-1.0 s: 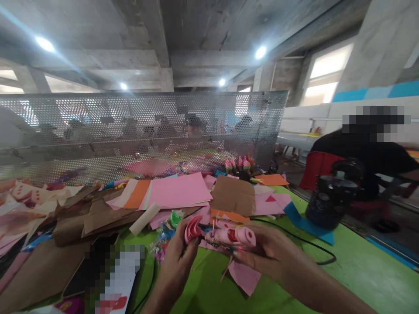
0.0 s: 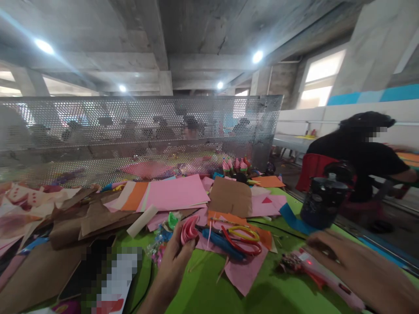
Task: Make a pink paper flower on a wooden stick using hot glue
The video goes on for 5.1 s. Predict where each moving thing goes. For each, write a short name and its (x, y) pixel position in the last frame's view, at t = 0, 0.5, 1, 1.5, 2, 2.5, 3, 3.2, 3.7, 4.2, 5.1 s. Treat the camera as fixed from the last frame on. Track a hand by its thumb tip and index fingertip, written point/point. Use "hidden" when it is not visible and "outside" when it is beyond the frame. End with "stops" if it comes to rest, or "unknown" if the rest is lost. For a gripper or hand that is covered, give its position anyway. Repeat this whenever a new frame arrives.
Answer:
pink paper flower on a stick: (189, 229) (192, 232) (194, 233) (195, 234) (196, 234) (198, 236) (198, 236) (198, 236) (197, 232) (199, 233) (196, 230)
pink hot glue gun: (314, 270) (301, 256) stops
left hand: (195, 234)/(195, 220) (198, 235)/(200, 225) (200, 237)/(202, 231) (197, 245)/(201, 227) (196, 244)/(200, 234) (199, 244)/(202, 235) (198, 246)/(201, 235) (199, 246)/(202, 236) (199, 245)/(199, 231) (204, 246)/(205, 226) (198, 240)/(197, 227)
right hand: (296, 242)/(296, 246) (201, 239)/(197, 238) (202, 239)/(200, 244) (203, 241)/(201, 248) (205, 243)/(203, 249) (206, 248)/(206, 251) (211, 251)/(207, 245) (206, 250)/(208, 249) (210, 242)/(208, 239) (203, 246)/(200, 248) (209, 239)/(205, 242)

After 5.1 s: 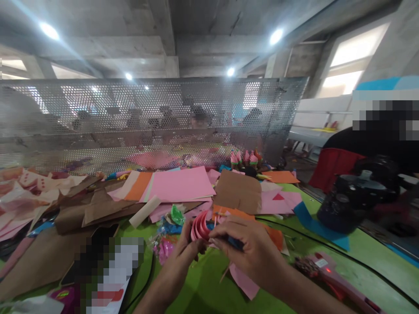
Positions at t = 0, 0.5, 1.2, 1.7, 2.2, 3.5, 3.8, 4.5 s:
left hand: (202, 238)/(202, 223) (198, 232)/(197, 219) (197, 230)/(192, 215) (198, 231)/(193, 215) (196, 230)/(191, 214) (204, 236)/(201, 224) (199, 231)/(196, 218) unknown
right hand: (215, 240)/(210, 242) (224, 230)/(228, 229) (222, 231)/(226, 236) (225, 224)/(231, 242) (223, 228)/(231, 237) (214, 243)/(213, 246) (223, 236)/(222, 239) (214, 239)/(211, 243)

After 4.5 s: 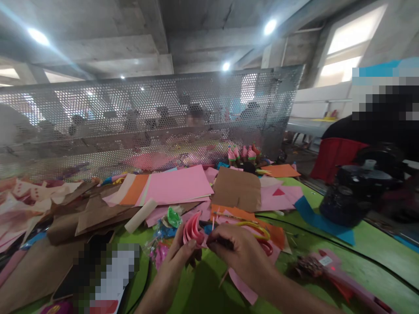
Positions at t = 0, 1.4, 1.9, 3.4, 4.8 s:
pink paper flower on a stick: hidden (181, 220) (184, 223) (198, 234) (198, 237)
right hand: (210, 243)/(206, 247) (212, 242)/(205, 246) (208, 257)/(208, 250) (213, 248)/(212, 252) (213, 250)/(210, 254)

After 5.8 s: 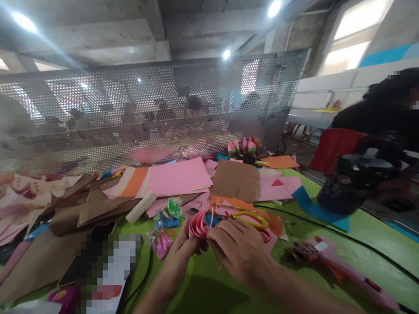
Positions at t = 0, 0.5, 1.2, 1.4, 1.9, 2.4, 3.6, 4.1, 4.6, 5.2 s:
pink paper flower on a stick: (198, 225) (196, 224) (196, 223) (197, 223) (196, 223) (194, 222) (188, 218) (189, 220) (193, 217) (193, 219)
pink hot glue gun: (329, 256) (329, 256) (329, 256) (329, 256) (329, 256) (329, 256) hidden hidden (239, 230) (228, 229)
left hand: (200, 238)/(203, 219) (199, 232)/(199, 221) (199, 231)/(201, 217) (200, 231)/(203, 218) (200, 230)/(202, 216) (195, 228)/(197, 215) (189, 226)/(194, 211) stops

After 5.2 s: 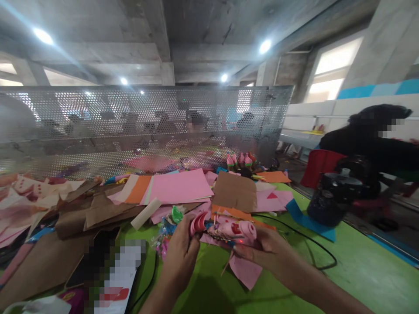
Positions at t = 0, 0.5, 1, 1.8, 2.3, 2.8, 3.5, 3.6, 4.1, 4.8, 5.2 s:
pink hot glue gun: (232, 230) (233, 232) (233, 234) (233, 237) (234, 237) (254, 244) (289, 257) stops
left hand: (199, 230)/(202, 218) (199, 231)/(205, 218) (200, 233)/(206, 220) (200, 233)/(205, 221) (200, 232)/(206, 219) (199, 229)/(202, 217) (201, 233)/(206, 221) (202, 232)/(206, 220) (201, 231)/(207, 223) (201, 231)/(206, 227) (203, 229)/(205, 229)

